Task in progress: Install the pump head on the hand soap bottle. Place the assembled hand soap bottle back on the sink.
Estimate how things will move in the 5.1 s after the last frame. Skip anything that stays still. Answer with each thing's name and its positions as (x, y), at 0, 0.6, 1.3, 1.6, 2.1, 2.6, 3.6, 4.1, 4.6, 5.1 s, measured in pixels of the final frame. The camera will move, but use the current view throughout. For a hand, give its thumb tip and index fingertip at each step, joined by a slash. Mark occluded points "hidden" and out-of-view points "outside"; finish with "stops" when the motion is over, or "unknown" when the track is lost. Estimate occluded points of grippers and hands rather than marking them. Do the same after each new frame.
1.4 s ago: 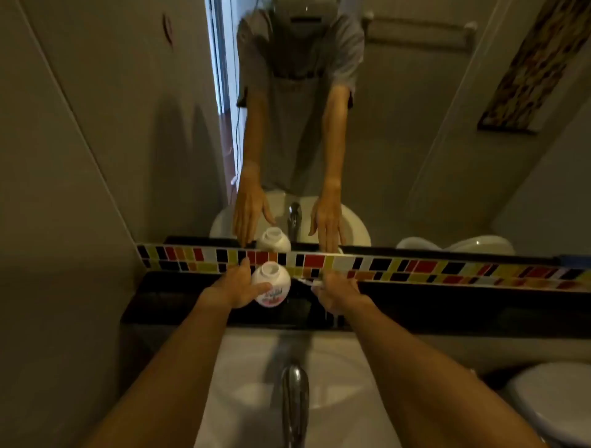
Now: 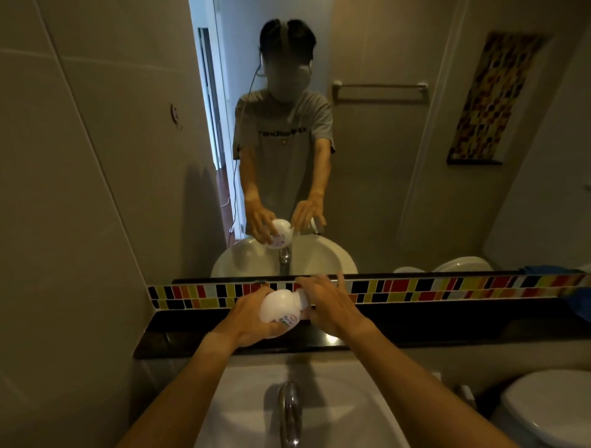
white hand soap bottle: (282, 309) (283, 293) (282, 290) (284, 290) (288, 296) (285, 288) (284, 282) (288, 280) stops
white pump head: (311, 297) (304, 254) (306, 251) (302, 242) (304, 250) (312, 250) (309, 241) (309, 239) (311, 239) (305, 232)
left hand: (288, 327)/(279, 294) (300, 297)/(279, 278) (296, 290)/(277, 275) (277, 277)/(288, 281) (288, 283)/(288, 281) (305, 290)/(282, 266) (299, 276)/(283, 265) (295, 270)/(289, 266) (292, 271)/(289, 268) (298, 272)/(283, 262)
right hand: (301, 314)/(297, 278) (290, 268)/(291, 266) (290, 263)/(289, 263) (300, 254)/(290, 257) (303, 263)/(291, 265) (293, 255)/(299, 265) (295, 249)/(294, 251) (303, 243)/(292, 247) (301, 250)/(292, 251) (299, 242)/(290, 245)

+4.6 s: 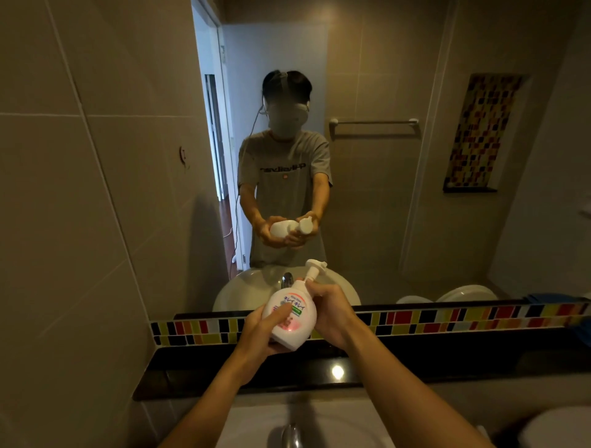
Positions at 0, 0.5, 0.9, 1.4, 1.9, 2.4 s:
white hand soap bottle: (290, 317) (291, 314) (298, 313) (295, 313) (291, 315) (291, 329)
white pump head: (312, 273) (306, 267) (309, 263) (307, 265) (302, 265) (294, 279)
left hand: (294, 307)/(291, 303) (300, 308)/(285, 297) (294, 303)/(295, 295) (300, 308)/(287, 295) (292, 310)/(286, 298) (293, 321)/(288, 308)
right hand: (303, 285)/(293, 285) (300, 277)/(291, 280) (323, 247)/(301, 254) (319, 249)/(297, 256) (313, 249)/(292, 256) (302, 260)/(285, 273)

